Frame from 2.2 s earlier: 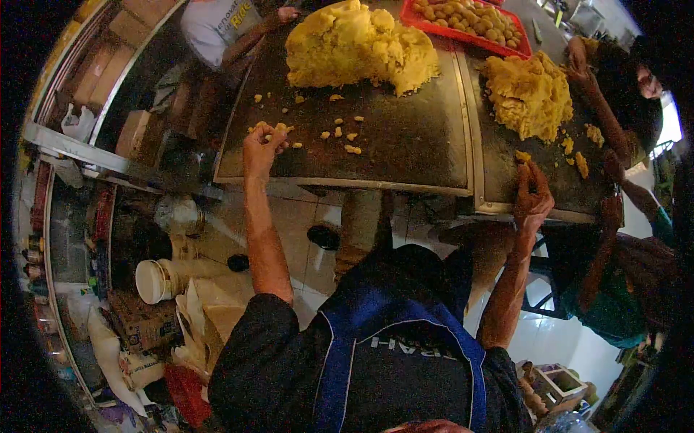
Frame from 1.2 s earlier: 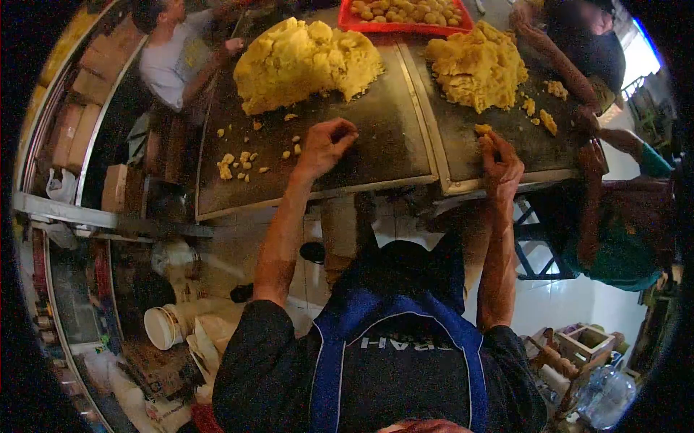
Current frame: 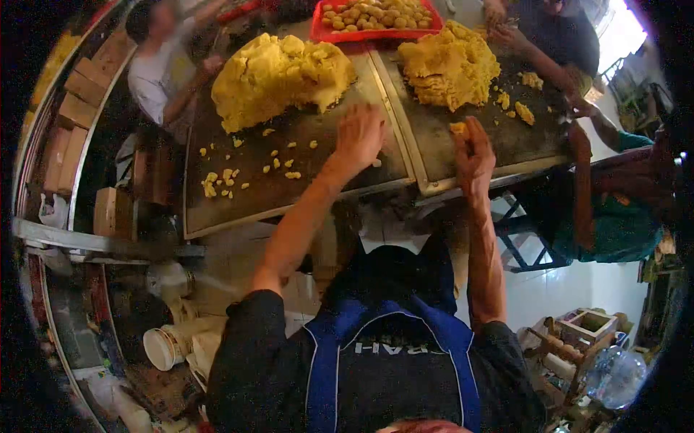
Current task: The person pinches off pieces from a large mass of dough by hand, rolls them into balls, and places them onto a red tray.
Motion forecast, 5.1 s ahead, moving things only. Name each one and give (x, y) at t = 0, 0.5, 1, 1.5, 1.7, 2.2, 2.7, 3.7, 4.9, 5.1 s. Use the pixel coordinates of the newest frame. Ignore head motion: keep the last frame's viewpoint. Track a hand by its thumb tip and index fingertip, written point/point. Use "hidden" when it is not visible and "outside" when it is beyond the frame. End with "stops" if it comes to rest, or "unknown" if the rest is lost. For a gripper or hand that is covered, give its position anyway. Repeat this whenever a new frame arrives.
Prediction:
small pale dough piece: (376, 162) hidden hidden hidden hidden hidden (372, 163) hidden hidden (388, 139)
left hand: (388, 130)/(375, 124) (404, 143)/(410, 127) (402, 132)/(397, 124) (400, 134)/(395, 123) (388, 126)/(383, 111) (363, 146)/(360, 145) (374, 164)/(372, 153) (390, 155)/(387, 139) (393, 155)/(391, 138) (396, 155)/(393, 133)
right hand: (458, 137)/(463, 122) (459, 137)/(471, 123) (502, 126)/(506, 120) (491, 159)/(488, 150) (501, 136)/(504, 128) (444, 141)/(446, 129) (387, 167)/(388, 155) (382, 167)/(390, 133) (389, 159)/(397, 129) (392, 164)/(394, 134)

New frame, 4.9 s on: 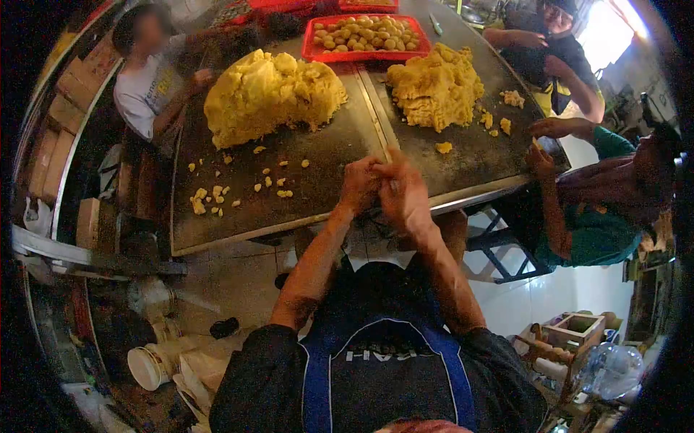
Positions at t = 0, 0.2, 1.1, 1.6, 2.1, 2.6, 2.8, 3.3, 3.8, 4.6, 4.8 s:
small pale dough piece: hidden (380, 159) (378, 168) (377, 174) (380, 167) (375, 173) (374, 175) (366, 172) (358, 169) hidden hidden
left hand: (384, 174)/(381, 158) (387, 174)/(383, 153) (385, 169)/(381, 165) (388, 173)/(388, 155) (387, 171)/(384, 153) (393, 168)/(383, 158) (380, 167)/(377, 160) (383, 163)/(378, 164) (375, 165)/(370, 172) (349, 156)/(348, 172) (349, 158)/(348, 174)
right hand: (382, 178)/(391, 149) (384, 183)/(387, 155) (381, 184)/(383, 160) (387, 177)/(398, 147) (380, 177)/(391, 147) (386, 182)/(385, 151) (378, 180)/(379, 154) (384, 184)/(384, 151) (432, 120)/(433, 112) (429, 163)/(431, 157) (434, 147)/(438, 145)

